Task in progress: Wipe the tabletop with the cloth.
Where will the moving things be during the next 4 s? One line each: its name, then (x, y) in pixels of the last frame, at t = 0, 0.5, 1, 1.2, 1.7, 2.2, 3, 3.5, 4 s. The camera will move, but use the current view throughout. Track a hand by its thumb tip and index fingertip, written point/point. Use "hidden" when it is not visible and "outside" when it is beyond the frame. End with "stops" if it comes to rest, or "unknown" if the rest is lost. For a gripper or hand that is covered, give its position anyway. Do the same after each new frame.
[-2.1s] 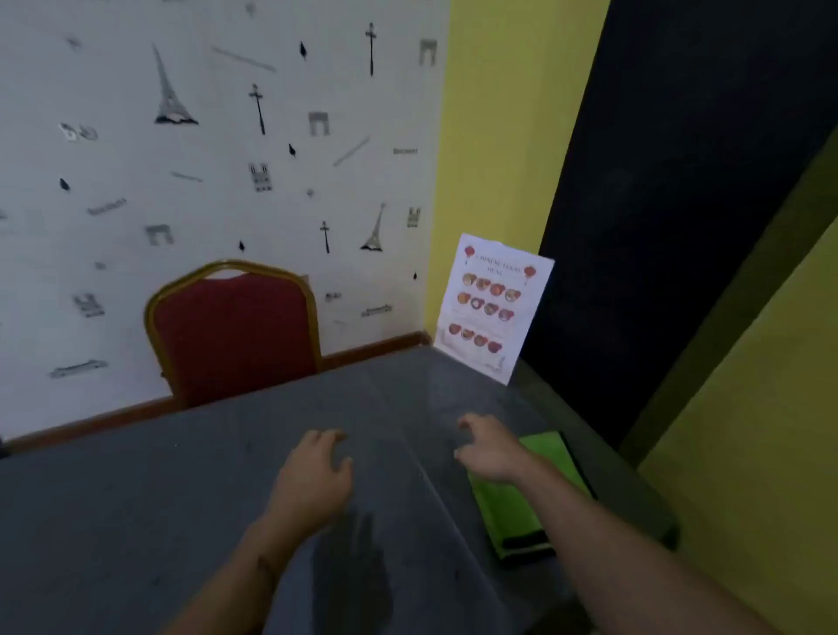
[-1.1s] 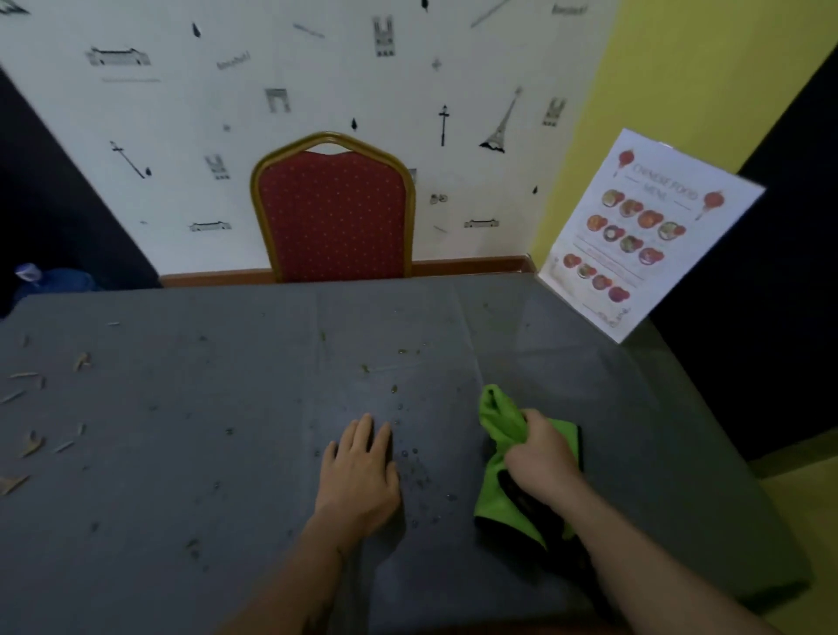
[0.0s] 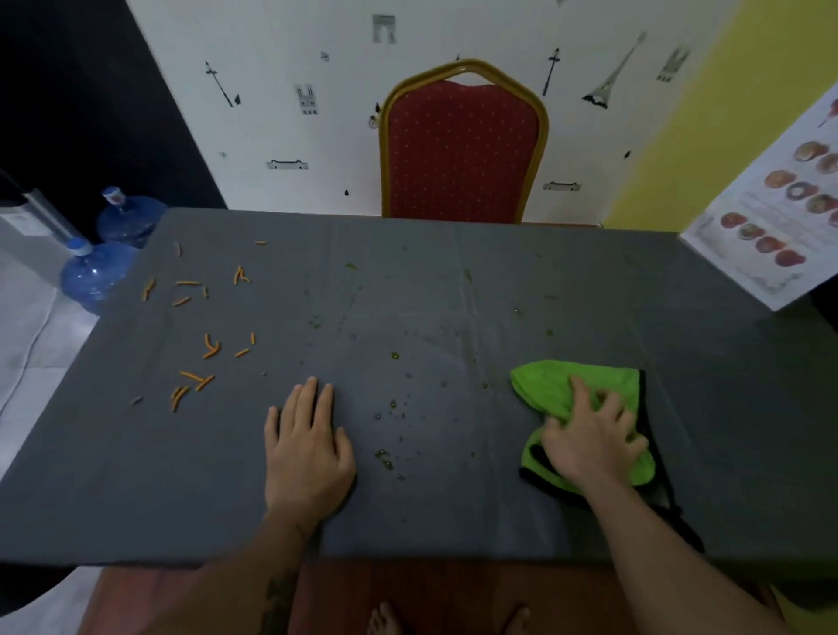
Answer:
green cloth with black trim: (584, 426) (396, 430) (460, 424) (340, 465) (285, 437) (420, 365) (406, 299) (393, 283) (331, 295)
left hand: (342, 427)/(326, 388) (279, 440)/(270, 404) (249, 451)/(239, 413) (240, 456)/(228, 418) (202, 465)/(176, 435) (202, 461)/(176, 434) (264, 413)/(212, 409) (265, 413)/(212, 410) (337, 362)/(292, 346)
right hand: (551, 419)/(579, 380) (388, 434)/(396, 381) (446, 421)/(461, 379) (340, 488)/(318, 431) (299, 450)/(265, 411) (420, 367)/(407, 326) (403, 302)/(385, 273) (389, 295)/(364, 266) (322, 316)/(289, 287)

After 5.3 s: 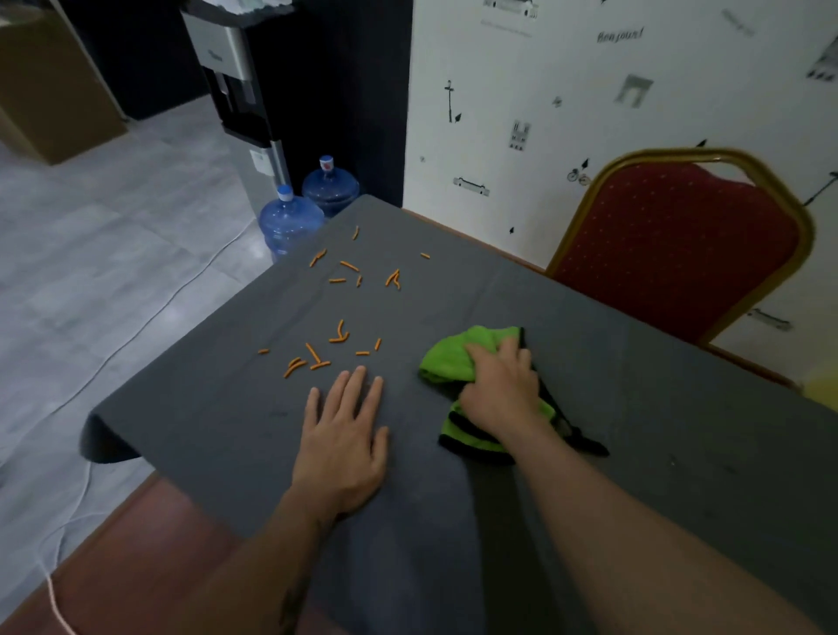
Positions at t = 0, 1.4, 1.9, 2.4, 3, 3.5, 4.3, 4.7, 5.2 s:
green cloth with black trim: (487, 389) (794, 611) (654, 517) outside (749, 520) (660, 467) (716, 423) (747, 444) (614, 438)
left hand: (385, 429)/(376, 382) (484, 421)/(475, 379) (575, 405)/(559, 373) (584, 418)/(561, 377) (574, 414)/(560, 375) (571, 416)/(555, 383) (575, 368)/(556, 334) (575, 366)/(557, 331) (557, 373)/(557, 344)
right hand: (472, 386)/(471, 342) (775, 599)/(805, 548) (646, 529)/(638, 461) outside (753, 543)/(716, 477) (650, 479)/(630, 421) (705, 420)/(702, 375) (733, 442)/(735, 393) (606, 435)/(599, 387)

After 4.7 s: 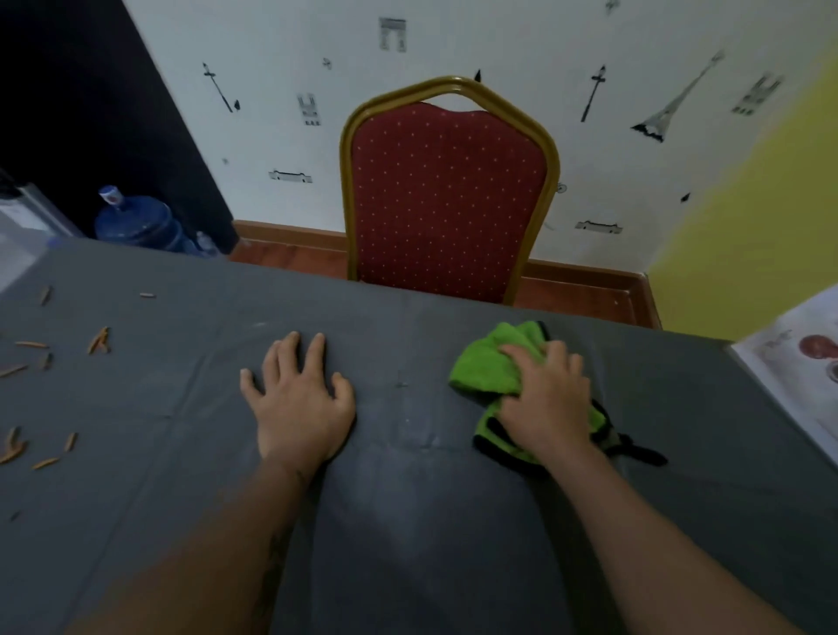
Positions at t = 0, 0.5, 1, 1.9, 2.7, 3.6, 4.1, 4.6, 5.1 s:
green cloth with black trim: (524, 393) (425, 439) (268, 381) (189, 347) (122, 342) (254, 341) (199, 421) (196, 473) (229, 475)
bunch of orange stick crumbs: (47, 386) (47, 386) (47, 386) (44, 427) (26, 451) (40, 464) (10, 480) (4, 491) outside
left hand: (334, 374)/(316, 337) (306, 394)/(314, 353) outside outside outside outside outside outside outside
right hand: (510, 396)/(506, 341) (366, 449)/(359, 391) (164, 393)/(181, 332) (102, 353)/(79, 314) (42, 339)/outside (160, 352)/(142, 311) (37, 458)/(59, 390) (11, 526)/(54, 447) (49, 516)/(101, 447)

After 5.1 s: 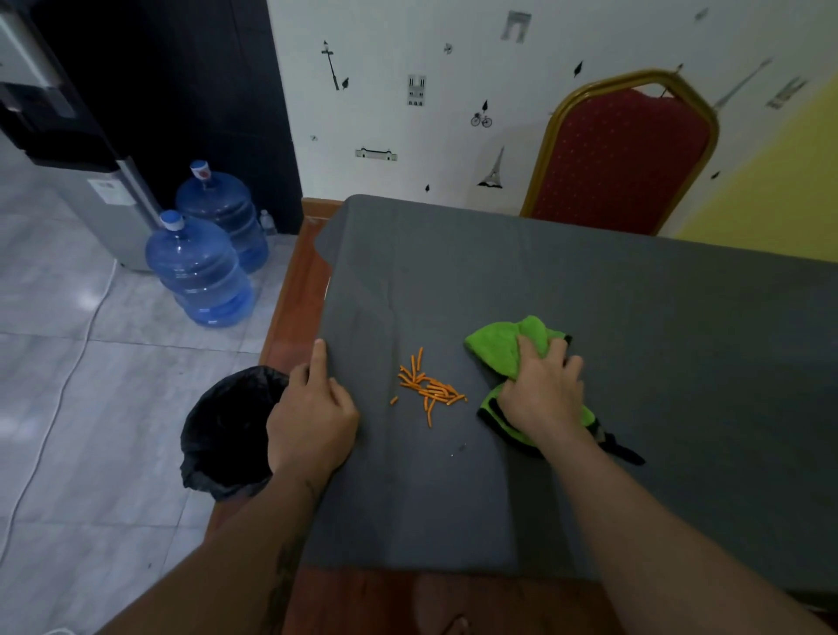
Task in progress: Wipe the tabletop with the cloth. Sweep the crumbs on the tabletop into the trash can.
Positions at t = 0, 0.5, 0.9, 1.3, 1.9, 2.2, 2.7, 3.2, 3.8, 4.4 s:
green cloth with black trim: (526, 380) (481, 376) (448, 363) (496, 346) (484, 407) (472, 408) (500, 426) (528, 411) (528, 411) hidden
bunch of orange stick crumbs: (427, 386) (418, 386) (411, 387) (410, 393) (408, 392) (396, 393) stops
left hand: (332, 380)/(316, 338) (332, 379)/(315, 337) (333, 379)/(318, 337) (335, 378)/(319, 337) (337, 381)/(318, 340) (336, 386)/(319, 345) (339, 384)/(320, 344) (251, 331)/(265, 323) (152, 373)/(171, 371) (184, 430)/(180, 433)
right hand: (513, 386)/(525, 340) (478, 360)/(492, 334) (448, 372)/(433, 323) (506, 348)/(504, 304) (450, 413)/(478, 366) (455, 403)/(479, 363) (460, 425)/(498, 380) (349, 306)/(370, 271) (231, 384)/(247, 372) (282, 437)/(306, 423)

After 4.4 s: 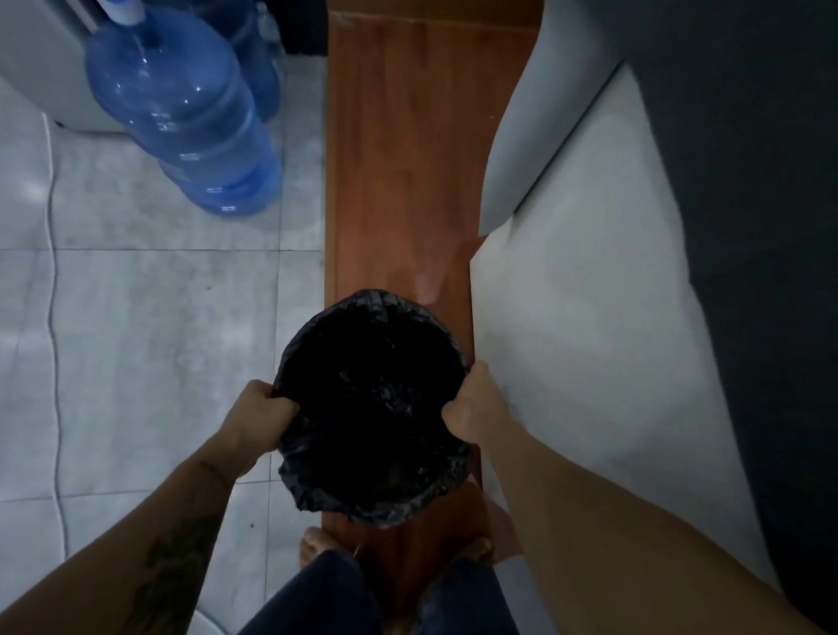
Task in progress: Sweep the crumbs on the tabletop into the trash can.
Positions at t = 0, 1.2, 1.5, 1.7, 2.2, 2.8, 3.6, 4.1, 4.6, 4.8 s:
trash can with black liner: (375, 406) (663, 569) outside (722, 599) (707, 593) (659, 621) (550, 547) (469, 561) (346, 450) (385, 420)
bunch of orange stick crumbs: outside outside outside outside outside (648, 582) (351, 436) stops
left hand: (292, 413)/(286, 419) (162, 461)/(185, 442) (215, 548)/(233, 605) (211, 536)/(230, 498) (242, 543)/(241, 500) (244, 579)/(246, 541) (132, 498)/(162, 487) outside/(56, 504) (136, 471)/(155, 432) (284, 421)/(281, 400)

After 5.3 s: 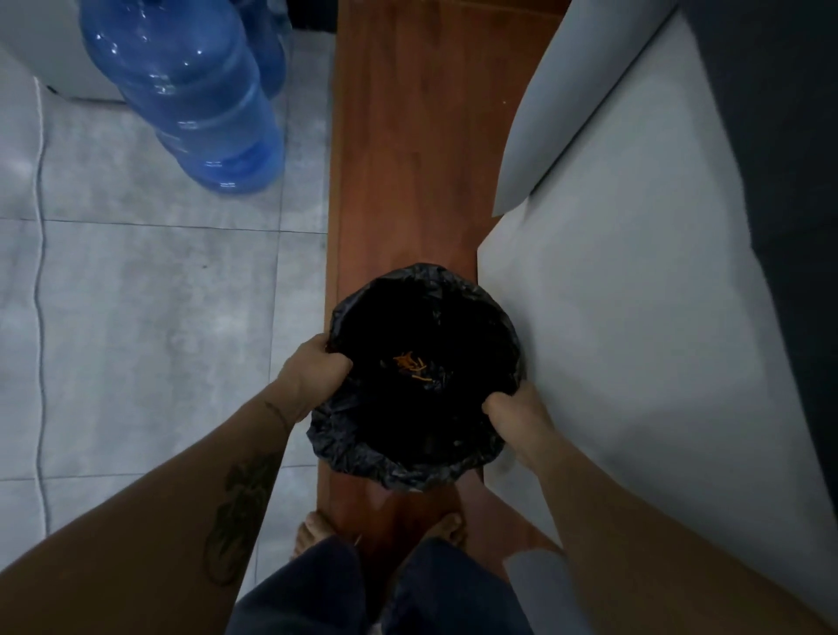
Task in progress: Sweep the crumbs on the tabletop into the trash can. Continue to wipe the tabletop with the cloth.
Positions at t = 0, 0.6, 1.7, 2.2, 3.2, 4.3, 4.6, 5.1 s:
left hand: (348, 365)/(346, 341) (575, 106)/(648, 69) unknown
right hand: (487, 402)/(501, 385) outside outside outside outside outside outside outside

